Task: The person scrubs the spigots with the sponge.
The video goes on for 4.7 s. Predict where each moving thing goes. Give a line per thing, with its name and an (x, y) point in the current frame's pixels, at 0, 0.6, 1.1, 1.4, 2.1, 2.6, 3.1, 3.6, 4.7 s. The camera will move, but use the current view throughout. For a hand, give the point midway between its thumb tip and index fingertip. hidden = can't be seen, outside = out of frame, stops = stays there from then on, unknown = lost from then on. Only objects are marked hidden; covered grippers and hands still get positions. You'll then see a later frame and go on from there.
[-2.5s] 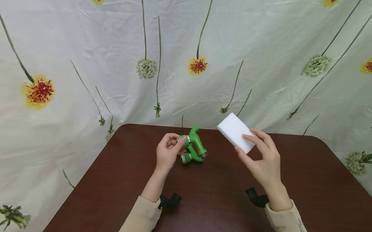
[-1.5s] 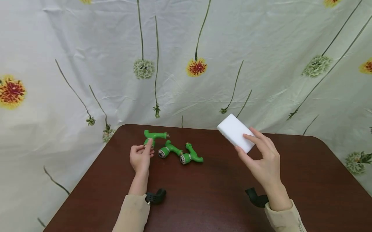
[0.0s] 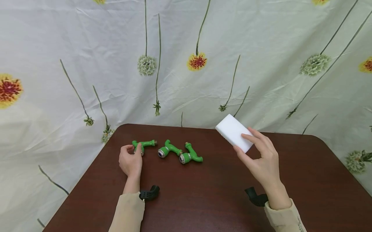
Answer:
white sponge: (235, 133) (236, 133) (235, 133) (234, 133) (229, 137) (220, 141) (233, 134) (229, 138) (233, 137)
green spigot: (169, 148) (169, 148) (167, 145) (173, 138) (191, 135) (199, 143) (209, 141) stops
left hand: (129, 145) (155, 148) (155, 148) (159, 142) (175, 139) (192, 146) stops
right hand: (232, 143) (233, 144) (232, 144) (232, 143) (227, 145) (218, 149) (228, 143) stops

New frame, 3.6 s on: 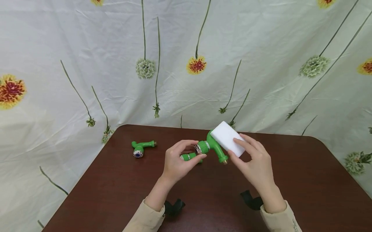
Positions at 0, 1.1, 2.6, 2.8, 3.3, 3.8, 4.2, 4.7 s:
white sponge: (228, 139) (232, 138) (224, 141) (227, 141) (220, 144) (232, 137) (229, 138) (226, 141)
green spigot: (210, 144) (209, 143) (208, 152) (208, 150) (206, 153) (209, 149) (208, 148) (205, 144)
right hand: (224, 146) (227, 146) (222, 147) (223, 148) (216, 151) (225, 145) (223, 146) (222, 148)

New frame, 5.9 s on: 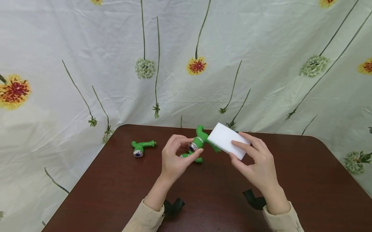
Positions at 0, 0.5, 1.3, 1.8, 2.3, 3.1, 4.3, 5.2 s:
green spigot: (201, 139) (198, 138) (200, 141) (199, 142) (199, 143) (201, 148) (204, 151) (204, 153)

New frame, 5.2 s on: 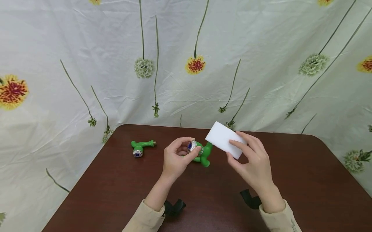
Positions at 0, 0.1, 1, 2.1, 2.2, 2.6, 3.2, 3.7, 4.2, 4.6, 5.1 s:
white sponge: (225, 140) (229, 137) (230, 137) (223, 141) (231, 137) (213, 147) (232, 136) (220, 142) (230, 140) (229, 140) (232, 138)
green spigot: (203, 152) (204, 153) (208, 146) (205, 147) (208, 145) (208, 127) (205, 142) (201, 146) (206, 143) (208, 145) (209, 146)
right hand: (223, 147) (226, 145) (226, 146) (221, 148) (227, 145) (213, 155) (228, 144) (218, 150) (229, 147) (226, 147) (232, 146)

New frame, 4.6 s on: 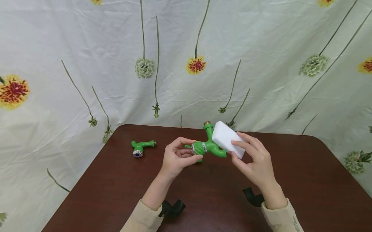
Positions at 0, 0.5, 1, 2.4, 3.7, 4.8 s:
green spigot: (208, 145) (210, 146) (206, 143) (173, 143) (168, 147) (165, 146)
left hand: (190, 151) (191, 151) (188, 148) (162, 148) (158, 150) (175, 153)

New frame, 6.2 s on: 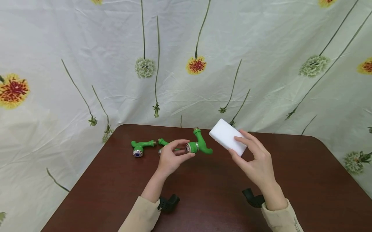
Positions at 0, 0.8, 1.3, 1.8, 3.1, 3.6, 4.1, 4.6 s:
white sponge: (228, 137) (214, 148) (236, 135) (230, 138) (230, 140) (226, 140) stops
green spigot: (199, 145) (202, 152) (211, 147) (212, 147) (206, 151) (206, 151) (205, 151) (206, 154)
left hand: (184, 148) (193, 150) (193, 151) (194, 151) (196, 153) (196, 152) (195, 151) (197, 154)
right hand: (226, 146) (211, 155) (231, 143) (226, 145) (224, 148) (223, 148) (219, 149) (219, 148)

